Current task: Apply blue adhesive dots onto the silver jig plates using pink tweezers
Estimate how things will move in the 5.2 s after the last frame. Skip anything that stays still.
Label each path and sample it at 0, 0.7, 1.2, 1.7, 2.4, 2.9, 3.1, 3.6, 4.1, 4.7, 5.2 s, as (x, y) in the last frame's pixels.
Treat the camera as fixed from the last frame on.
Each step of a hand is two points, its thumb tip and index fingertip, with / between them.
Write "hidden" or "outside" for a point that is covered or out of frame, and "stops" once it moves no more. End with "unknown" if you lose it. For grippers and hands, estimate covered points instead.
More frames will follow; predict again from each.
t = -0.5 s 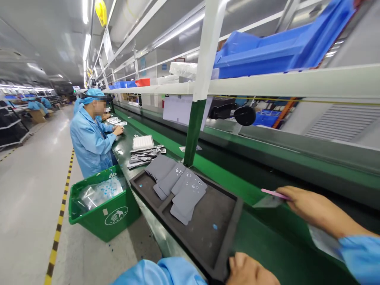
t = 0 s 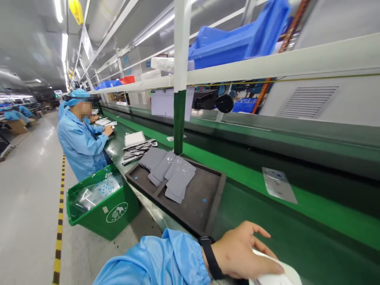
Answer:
pink tweezers: hidden outside outside outside (319, 278) (317, 278) (316, 278) (320, 281) outside (281, 279) (298, 162)
silver jig plate: (277, 274) outside outside outside outside outside outside outside outside outside (286, 167)
left hand: (291, 280)/(264, 235) outside/(267, 266) outside/(266, 277) outside/(270, 280) outside/(273, 275) outside/(273, 279) outside outside outside/(271, 284) outside/(271, 270) (248, 246)/(254, 238)

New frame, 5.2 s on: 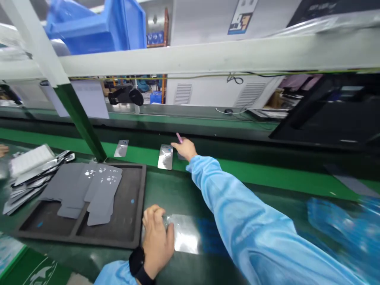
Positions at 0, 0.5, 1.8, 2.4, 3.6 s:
pink tweezers: (180, 139) (183, 144) (214, 205) (207, 203) (206, 219)
silver jig plate: (180, 155) (178, 150) (182, 267) stops
blue adhesive dot: hidden hidden hidden (196, 219) (188, 237)
left hand: (165, 223)/(167, 214) (163, 217)/(161, 209) (186, 253)/(187, 228) (187, 256)/(188, 235) (187, 255)/(185, 236)
right hand: (172, 146)/(177, 143) (184, 152)/(182, 153) (203, 206)/(203, 211) (197, 204)/(198, 209) (191, 218)/(195, 227)

